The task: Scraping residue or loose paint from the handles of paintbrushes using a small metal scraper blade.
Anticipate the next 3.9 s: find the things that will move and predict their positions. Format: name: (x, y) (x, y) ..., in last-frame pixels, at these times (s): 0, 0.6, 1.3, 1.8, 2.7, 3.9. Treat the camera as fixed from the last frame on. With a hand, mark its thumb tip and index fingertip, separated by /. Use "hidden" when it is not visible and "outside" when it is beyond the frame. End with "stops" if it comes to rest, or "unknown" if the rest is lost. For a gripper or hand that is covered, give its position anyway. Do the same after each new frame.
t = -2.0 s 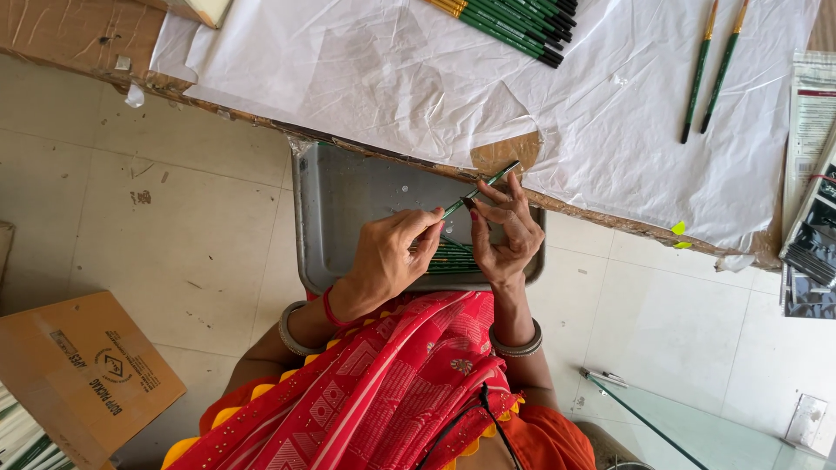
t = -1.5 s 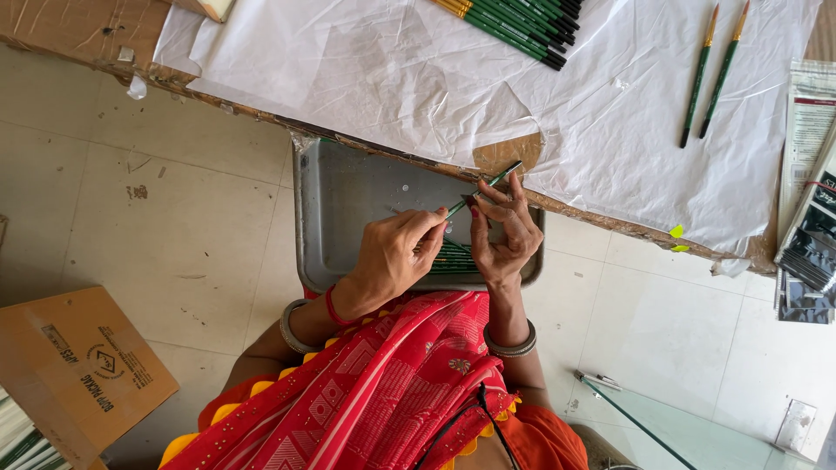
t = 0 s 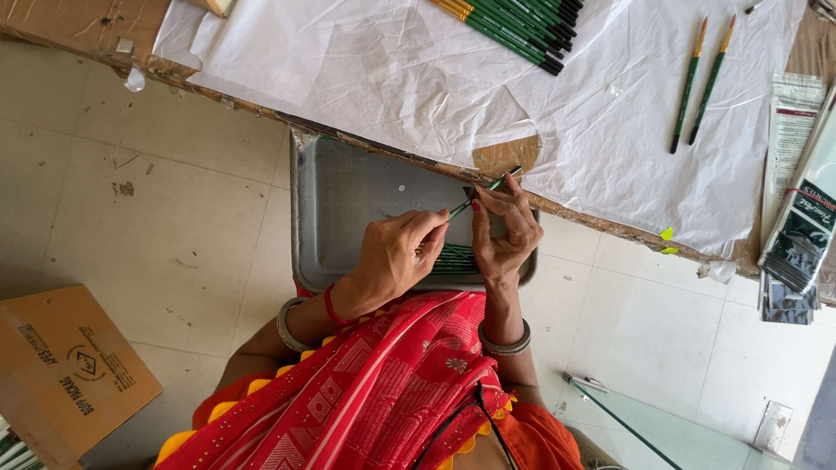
small metal scraper blade: (470, 193) (471, 191) (490, 188) (480, 190) (471, 183) (468, 183)

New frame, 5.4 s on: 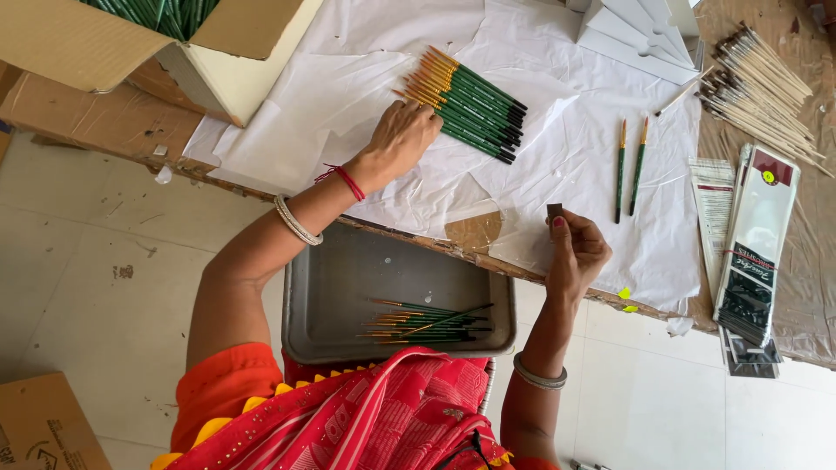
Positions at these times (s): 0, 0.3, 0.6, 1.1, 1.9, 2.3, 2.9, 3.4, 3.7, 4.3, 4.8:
small metal scraper blade: (554, 213) (558, 211) (561, 209) (560, 214) (434, 247) (440, 245) (442, 251) (472, 236) (465, 202) (562, 223) (556, 222)
green paintbrush: (457, 137) (447, 147) (436, 199) (415, 232) (418, 260) (421, 258) (430, 259) (452, 266) (473, 276) (431, 243) hidden
left hand: (428, 128)/(426, 132) (417, 133)/(415, 134) (408, 201)/(412, 195) (387, 241)/(390, 233) (405, 274)/(402, 270) (406, 276)/(406, 268) (410, 278)/(415, 271) (412, 273)/(423, 262) (420, 280)/(441, 274) (386, 248)/(394, 240) (414, 153)/(422, 146)
right hand: (559, 217)/(561, 211) (561, 218)/(564, 212) (564, 215)/(567, 209) (564, 218)/(565, 214) (443, 251)/(442, 241) (448, 253)/(446, 243) (449, 260)/(447, 252) (477, 246)/(478, 240) (468, 215)/(471, 206) (566, 229)/(567, 225) (562, 229)/(562, 223)

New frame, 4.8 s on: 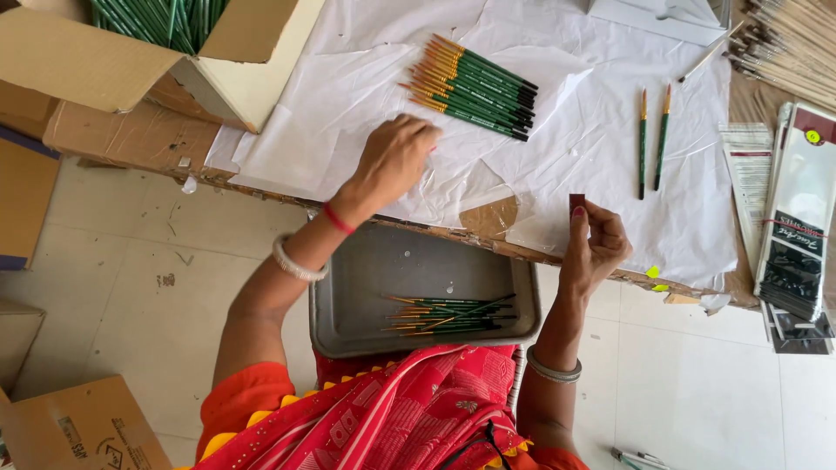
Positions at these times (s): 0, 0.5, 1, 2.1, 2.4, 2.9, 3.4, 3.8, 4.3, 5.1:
small metal scraper blade: (576, 202) (574, 200) (581, 206) (441, 247) (439, 247) (440, 245) (439, 248) (439, 248) (439, 249) (567, 183)
green paintbrush: (470, 120) (467, 120) (452, 219) (436, 260) (436, 260) (435, 262) (435, 264) (433, 265) (434, 265) (426, 291)
left hand: (425, 141)/(433, 134) (430, 111)/(428, 111) (424, 233)/(424, 223) (420, 282)/(417, 267) (419, 283)/(417, 269) (418, 284)/(417, 271) (420, 284)/(417, 273) (420, 285)/(416, 274) (420, 285)/(417, 273) (455, 247)/(460, 230)
right hand: (582, 209)/(583, 203) (578, 209)/(578, 204) (585, 214)/(584, 210) (450, 251)/(448, 241) (448, 252)/(446, 243) (448, 252)/(447, 243) (448, 253)/(447, 244) (447, 253)/(447, 243) (450, 252)/(449, 243) (571, 190)/(573, 182)

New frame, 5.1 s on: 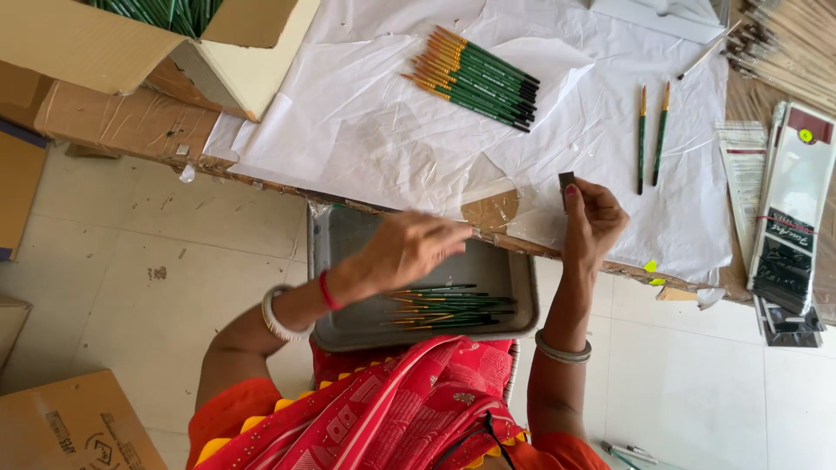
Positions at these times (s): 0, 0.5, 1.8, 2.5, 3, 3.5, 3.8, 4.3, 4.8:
small metal scraper blade: (567, 183) (564, 188) (441, 257) (444, 259) (440, 260) (435, 258) (434, 261) (428, 266) (432, 247)
green paintbrush: (473, 107) (465, 123) (435, 244) (436, 244) (436, 245) (438, 245) (438, 244) (440, 244) (466, 274)
left hand: (458, 244)/(463, 228) (430, 110)/(427, 112) (418, 270)/(409, 268) (418, 269)/(408, 267) (418, 270)/(408, 268) (418, 271)/(408, 269) (416, 269)/(407, 266) (416, 269)/(407, 268) (436, 291)/(421, 290)
right hand: (572, 189)/(573, 181) (569, 194)/(570, 186) (447, 260)/(445, 258) (444, 264)/(442, 265) (443, 264)/(440, 263) (443, 263)/(440, 263) (441, 265)/(437, 264) (435, 271)/(433, 269) (449, 249)/(448, 247)

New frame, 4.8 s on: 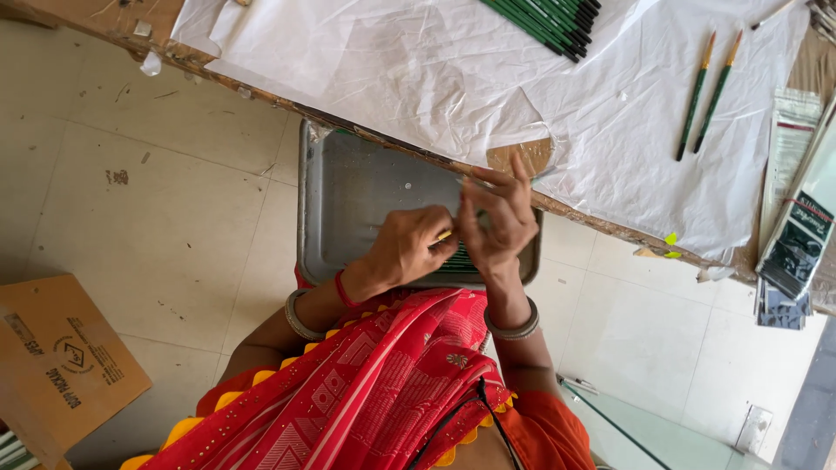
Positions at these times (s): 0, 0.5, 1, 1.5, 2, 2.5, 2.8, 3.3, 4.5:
small metal scraper blade: (461, 181) (624, 129) (604, 124) (614, 120) (619, 133) (549, 162) (481, 162) (481, 163) (474, 178)
green paintbrush: (486, 214) (456, 231) (435, 226) hidden hidden hidden hidden hidden hidden
green paintbrush: hidden hidden (514, 16) (490, 41) (458, 175) (457, 178) (458, 181) (455, 184) (447, 193)
left hand: (455, 231)/(439, 228) (439, 240)/(425, 221) outside (451, 23)/(452, 23) (420, 186)/(418, 183) (417, 191)/(412, 191) (416, 197)/(414, 196) (417, 203)/(416, 199) (415, 206)/(412, 206)
right hand: (480, 186)/(480, 184) (628, 137)/(628, 131) (611, 128)/(613, 122) (619, 125)/(620, 119) (622, 138)/(622, 136) (557, 169)/(560, 165) (493, 170)/(495, 160) (488, 172)/(488, 160) (484, 182)/(486, 171)

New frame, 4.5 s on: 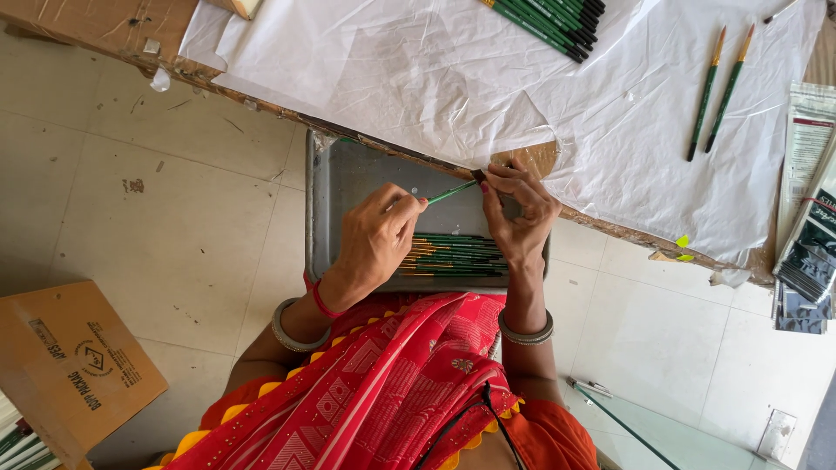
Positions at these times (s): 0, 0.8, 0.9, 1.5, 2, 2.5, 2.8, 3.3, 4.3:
small metal scraper blade: (479, 176) (496, 168) (497, 169) (477, 176) (481, 170) (468, 163) (645, 121) (623, 135) (526, 175)
green paintbrush: (452, 192) (458, 188) (458, 187) (454, 189) (455, 191) (508, 206) (507, 254) (480, 191) (537, 224)
left hand: (421, 205)/(418, 205) (418, 206)/(415, 207) (416, 205)/(417, 205) (413, 204)/(415, 205) (414, 208)/(417, 204) (460, 235)/(464, 231) (447, 250)/(458, 240) (451, 206)/(457, 195) (501, 256)/(501, 255)
right hand: (490, 180)/(491, 170) (503, 176)/(503, 168) (505, 177)/(507, 168) (485, 183)/(486, 173) (493, 178)/(497, 166) (480, 172)/(481, 164) (640, 132)/(644, 122) (624, 146)/(627, 137) (534, 186)/(538, 187)

